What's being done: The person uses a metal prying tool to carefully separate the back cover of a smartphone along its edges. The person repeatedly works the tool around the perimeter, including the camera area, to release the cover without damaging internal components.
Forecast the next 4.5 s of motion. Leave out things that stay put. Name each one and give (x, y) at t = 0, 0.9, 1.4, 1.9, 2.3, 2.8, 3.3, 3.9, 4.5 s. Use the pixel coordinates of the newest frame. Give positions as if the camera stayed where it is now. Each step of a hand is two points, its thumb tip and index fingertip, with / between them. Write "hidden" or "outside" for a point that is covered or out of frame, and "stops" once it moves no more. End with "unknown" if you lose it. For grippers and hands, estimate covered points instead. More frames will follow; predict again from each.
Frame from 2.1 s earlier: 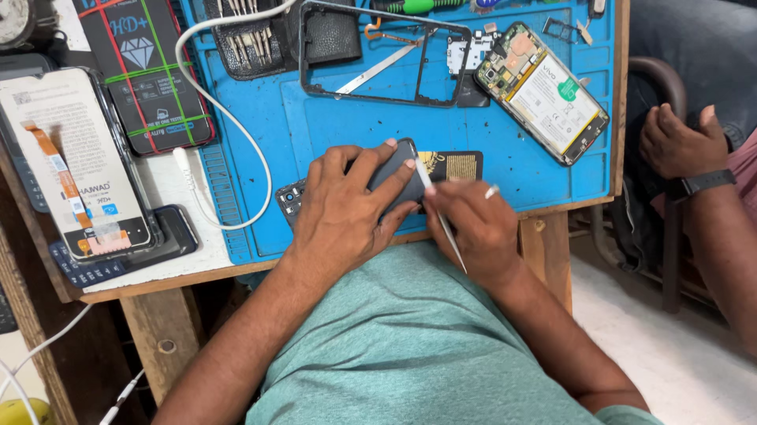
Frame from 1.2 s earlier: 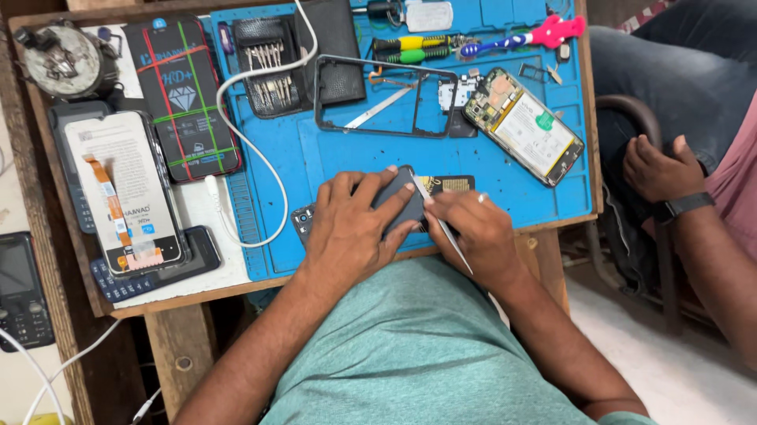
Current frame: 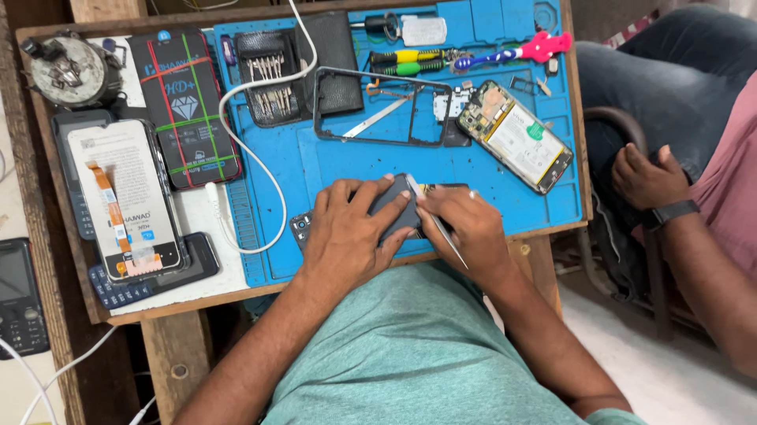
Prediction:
thin metal prying tool: (436, 222) (436, 216) (436, 213) (440, 215) (435, 211) (437, 216) (443, 220) (441, 221) (467, 208)
right hand: (422, 213)/(422, 201) (421, 210)/(421, 197) (416, 204)/(418, 194) (421, 203)/(420, 191) (420, 203)/(420, 191) (418, 206)/(419, 196) (420, 207)/(423, 195) (418, 206)/(420, 198) (444, 191)/(443, 178)

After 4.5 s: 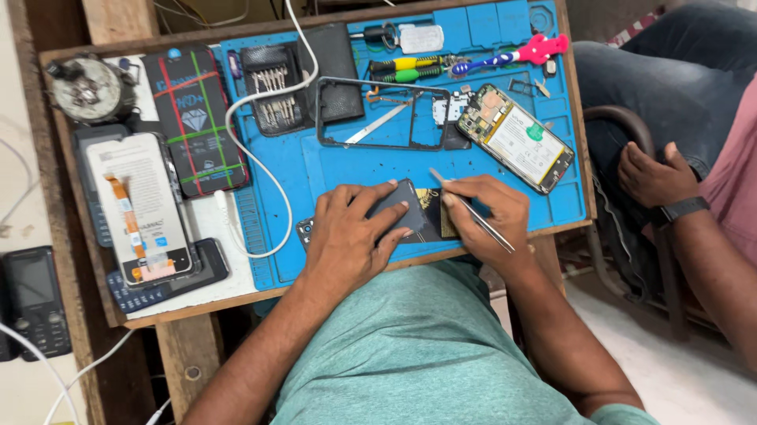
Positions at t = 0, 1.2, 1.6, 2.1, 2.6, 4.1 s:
dark gray phone back cover: (363, 220) (354, 232) (358, 235) (362, 237) (362, 231) (373, 223)
thin metal prying tool: (471, 210) (439, 250) (480, 233) (427, 213) (524, 196) (467, 250)
left hand: (407, 236)/(404, 206) (390, 194)/(381, 185) (327, 229)/(307, 238) (397, 264)/(387, 219) (400, 261)/(388, 212) (335, 265)/(327, 207)
right hand: (448, 193)/(446, 181) (431, 250)/(415, 225) (450, 229)/(454, 218) (406, 210)/(403, 197) (492, 194)/(508, 186) (454, 247)/(442, 238)

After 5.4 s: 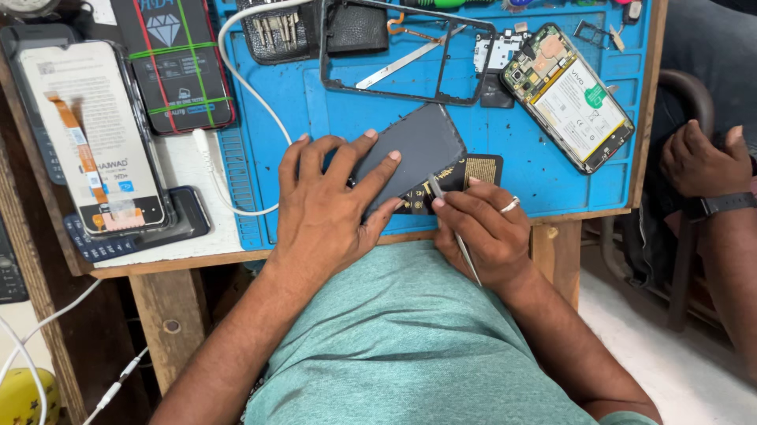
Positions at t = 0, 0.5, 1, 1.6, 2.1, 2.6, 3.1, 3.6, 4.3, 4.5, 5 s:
thin metal prying tool: (455, 231) (451, 233) (463, 222) (451, 234) (449, 236) (464, 222) (476, 215) (463, 230) (462, 222) stops
left hand: (398, 207)/(392, 158) (397, 209)/(386, 163) (392, 210)/(383, 166) (390, 210)/(382, 164) (389, 212)/(383, 166) (389, 211)/(381, 165) (387, 210)/(381, 166) (382, 212)/(377, 164) stops
right hand: (443, 211)/(440, 199) (438, 224)/(432, 206) (449, 214)/(444, 193) (442, 225)/(435, 206) (439, 228)/(432, 211) (455, 210)/(448, 192) (464, 205)/(460, 187) (452, 216)/(447, 198) (454, 212)/(447, 195) stops

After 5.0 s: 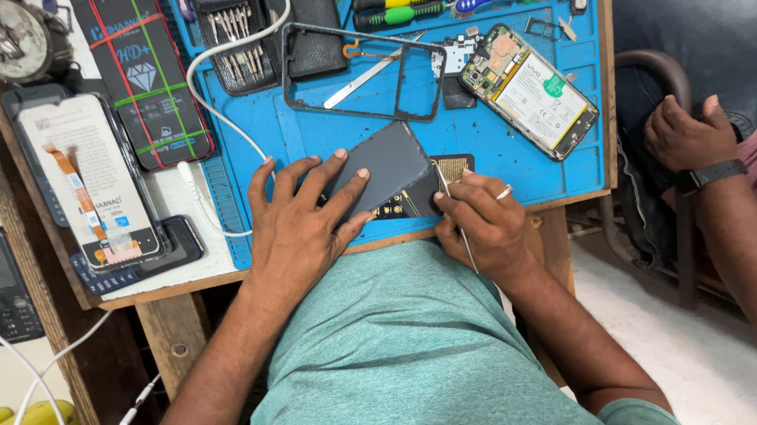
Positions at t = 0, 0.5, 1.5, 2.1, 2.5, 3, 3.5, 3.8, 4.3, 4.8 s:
dark gray phone back cover: (365, 177) (364, 180) (360, 182) (351, 190) stops
thin metal prying tool: (457, 220) (456, 223) (478, 216) (461, 240) (457, 245) (447, 225) (459, 245) (451, 242) (457, 242) (459, 237)
left hand: (368, 222)/(362, 177) (363, 223)/(360, 176) (357, 226)/(360, 180) (405, 215)/(407, 176) stops
right hand: (446, 212)/(438, 197) (447, 214)/(438, 201) (465, 206)/(456, 192) (444, 229)/(448, 219) (441, 234)/(446, 225) (434, 218)/(436, 205) (442, 230)/(446, 221) (434, 228)/(437, 217) (440, 226)/(444, 219) (440, 220)/(443, 208)

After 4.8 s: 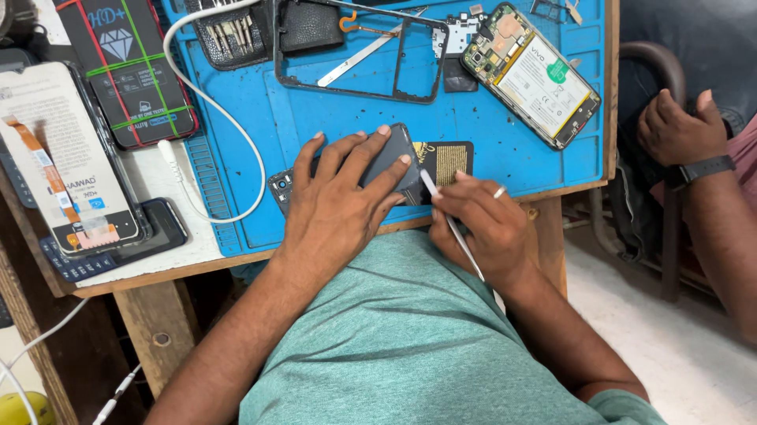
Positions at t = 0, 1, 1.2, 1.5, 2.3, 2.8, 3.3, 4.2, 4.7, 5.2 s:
thin metal prying tool: (453, 226) (453, 233) (450, 221) (469, 222) (454, 232) (445, 231) (455, 234) (456, 229) (458, 223) (448, 222)
right hand: (434, 208)/(437, 197) (433, 213)/(436, 207) (431, 202)/(432, 195) (445, 203)/(447, 192) (433, 220)/(435, 212) (436, 225)/(426, 211) (435, 221)/(433, 214) (443, 214)/(438, 204) (440, 211)/(446, 211) (437, 210)/(438, 204)

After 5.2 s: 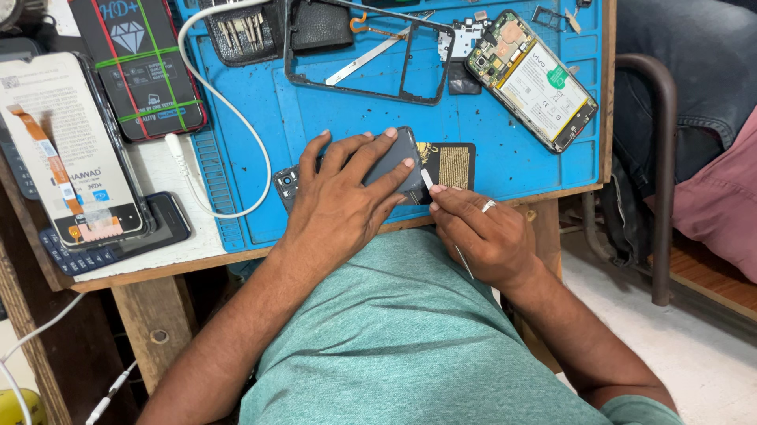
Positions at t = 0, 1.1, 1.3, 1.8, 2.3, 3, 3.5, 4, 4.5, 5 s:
thin metal prying tool: (447, 224) (457, 217) (456, 220) (440, 208) (451, 212) (447, 215) (456, 199) (448, 209) (512, 172) (466, 154)
left hand: (402, 205)/(406, 169) (399, 205)/(402, 167) (401, 206)/(403, 167) (400, 206)/(402, 170) (403, 206)/(404, 170) (403, 206)/(406, 169) (403, 201)/(407, 164) (404, 205)/(405, 168) (388, 216)/(400, 180) (401, 217)/(398, 170)
right hand: (437, 212)/(438, 206) (443, 206)/(443, 200) (440, 205)/(441, 201) (429, 195)/(426, 187) (439, 199)/(437, 194) (437, 203)/(435, 197) (441, 186)/(438, 177) (435, 196)/(432, 190) (474, 169)/(470, 163) (431, 171)/(442, 154)

